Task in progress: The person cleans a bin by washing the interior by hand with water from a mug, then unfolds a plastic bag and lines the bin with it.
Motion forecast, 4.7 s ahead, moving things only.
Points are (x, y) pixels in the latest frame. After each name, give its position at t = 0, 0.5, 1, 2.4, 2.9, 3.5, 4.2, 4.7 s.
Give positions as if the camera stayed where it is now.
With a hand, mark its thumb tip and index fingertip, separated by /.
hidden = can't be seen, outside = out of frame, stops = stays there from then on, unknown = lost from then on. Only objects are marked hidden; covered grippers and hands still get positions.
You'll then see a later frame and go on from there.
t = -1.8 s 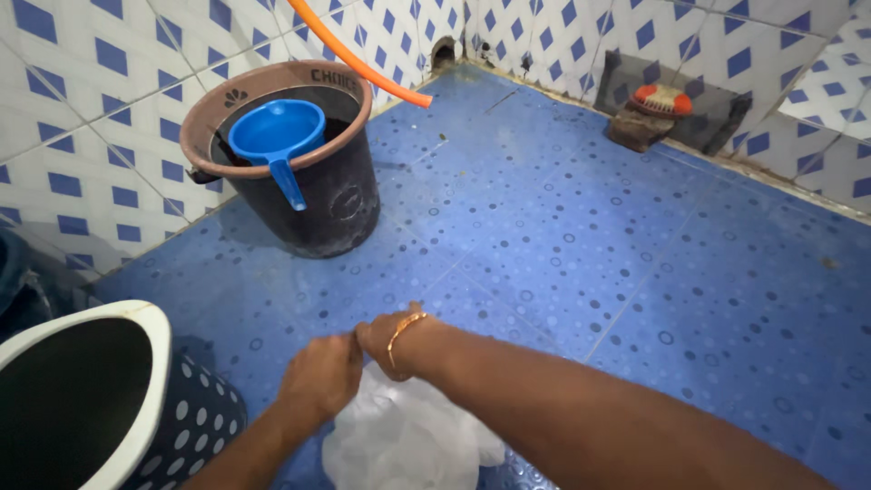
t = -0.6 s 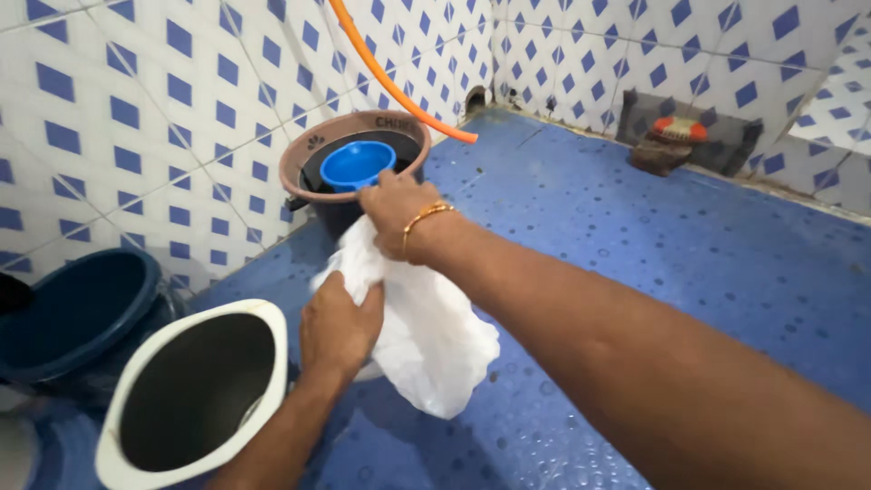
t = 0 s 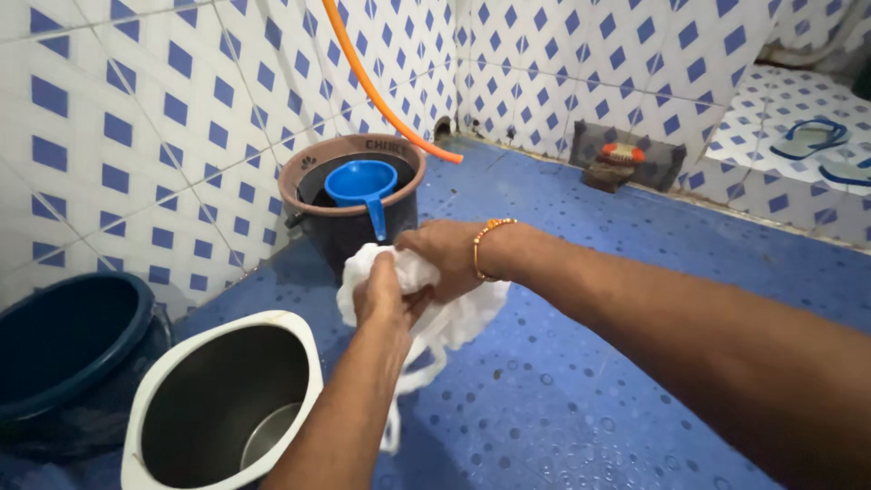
white plastic bag: (433, 316) (439, 288) (426, 313) (435, 316) (419, 291) (457, 303) (470, 302) (464, 349)
left hand: (370, 241)/(403, 255) (407, 246)/(376, 247) (359, 246)/(361, 239) (323, 279)/(336, 275) (331, 299)/(343, 261) (355, 287)/(380, 283) (395, 308)/(406, 290) (439, 243)/(423, 222)
right hand: (436, 302)/(404, 252) (441, 250)/(412, 249) (432, 265)/(368, 224) (456, 212)/(431, 209) (454, 197)/(440, 192) (479, 204)/(466, 205) (462, 211)/(438, 201) (438, 260)/(423, 256)

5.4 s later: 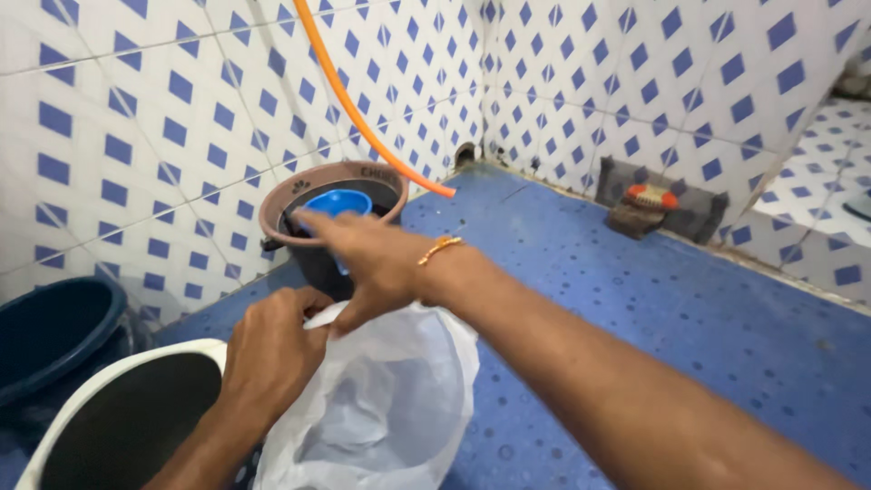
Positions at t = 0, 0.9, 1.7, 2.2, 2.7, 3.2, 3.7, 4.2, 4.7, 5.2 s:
white plastic bag: (378, 402) (406, 384) (426, 412) (416, 435) (400, 400) (436, 414) (436, 373) (354, 352) (374, 396) (381, 380)
left hand: (332, 316)/(325, 303) (336, 336)/(341, 326) (335, 328)/(362, 311) (324, 351)/(347, 346) (316, 350)/(346, 352) (308, 298)/(318, 286) (401, 345)/(356, 349) (281, 281)/(277, 277) (345, 294)/(341, 296) (338, 329)/(311, 304)
right hand: (338, 326)/(299, 200) (414, 272)/(417, 274) (403, 333)/(385, 324) (411, 339)/(397, 331) (454, 298)/(443, 309) (403, 299)/(378, 297) (395, 301)/(380, 293) (383, 268)/(389, 281) (353, 317)/(354, 272) (424, 268)/(395, 284)

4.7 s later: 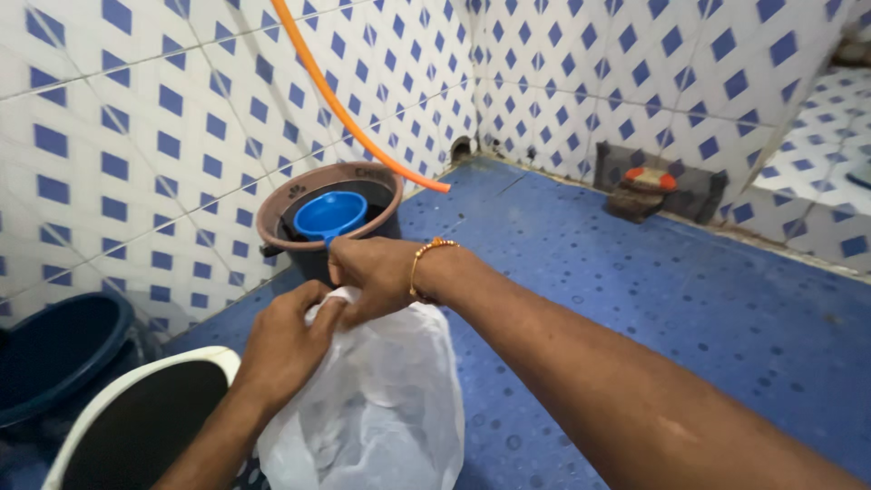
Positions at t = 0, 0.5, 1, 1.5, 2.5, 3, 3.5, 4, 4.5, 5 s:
white plastic bag: (370, 402) (377, 385) (398, 386) (375, 369) (366, 360) (195, 338) (112, 421) (118, 476) (146, 410) (148, 450)
left hand: (337, 303)/(334, 305) (333, 337)/(305, 314) (320, 345)/(319, 266) (287, 358)/(318, 340) (333, 354)/(279, 267) (161, 303)/(10, 236) (73, 342)/outside (64, 456)/(15, 382) (1, 485)/(13, 423) (210, 460)/(192, 416)
right hand: (345, 325)/(345, 281) (414, 272)/(387, 290) (400, 272)/(372, 256) (429, 284)/(406, 296) (411, 281)/(387, 285) (196, 284)/(173, 238) (30, 339)/(9, 303) (124, 355)/(103, 352) (198, 321)/(174, 314) (178, 336)/(122, 345)

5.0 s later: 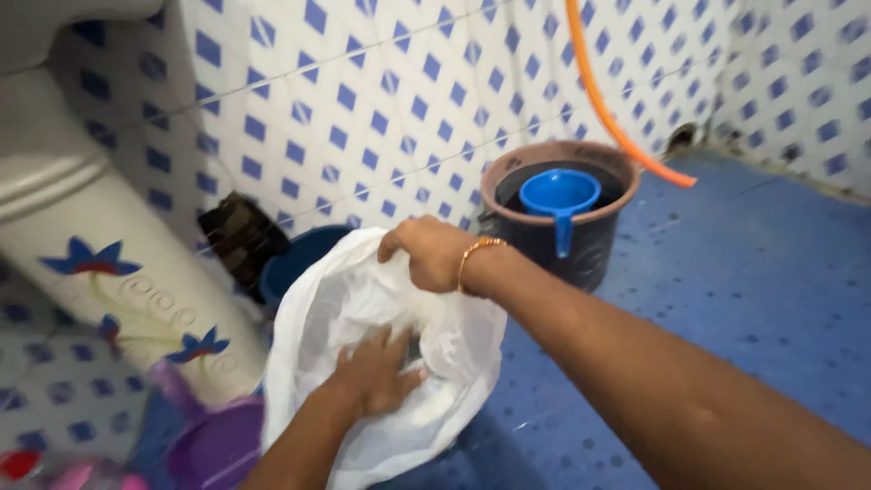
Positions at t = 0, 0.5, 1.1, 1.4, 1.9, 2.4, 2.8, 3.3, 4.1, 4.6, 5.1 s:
white plastic bag: (384, 347) (395, 326) (379, 328) (379, 311) (378, 323) (393, 337) (413, 338) (406, 333) (397, 329) (420, 351) (427, 355)
left hand: (418, 373)/(404, 333) (413, 366)/(388, 384) (410, 396)/(412, 368) (395, 372)/(391, 335) (398, 381)/(397, 359) (385, 419)/(400, 414) (406, 426)/(424, 419) (399, 368)/(405, 364) (413, 394)/(421, 363) (421, 420)/(429, 398) (425, 426)/(433, 412)
right hand: (427, 265)/(386, 261) (396, 256)/(390, 230) (426, 332)/(420, 320) (412, 331)/(411, 321) (396, 325)/(385, 318) (445, 362)/(441, 357) (477, 370)/(458, 372) (448, 353)/(445, 349) (439, 372)/(422, 354) (423, 376)/(409, 358) (426, 375)/(414, 357)

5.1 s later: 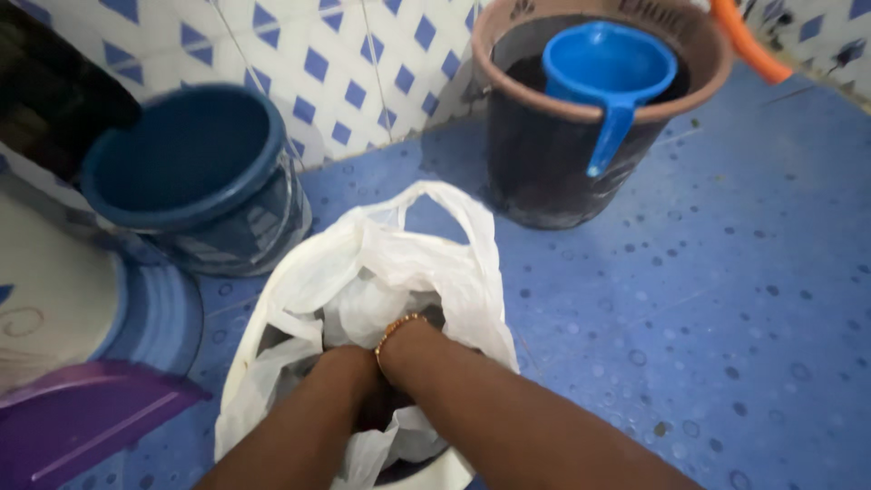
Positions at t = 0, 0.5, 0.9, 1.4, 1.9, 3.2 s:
white plastic bag: (374, 310) (353, 288) (358, 288) (352, 323) (353, 344) (333, 316)
left hand: (370, 417)/(382, 388) (330, 385)/(348, 349) (355, 310)/(342, 324) (356, 372)/(368, 374) outside/(362, 447) (382, 405)/(356, 368)
right hand: (372, 339)/(355, 309) (372, 398)/(344, 358) (354, 429)/(324, 384) (443, 388)/(406, 349) outside/(403, 432) (416, 337)/(379, 319)

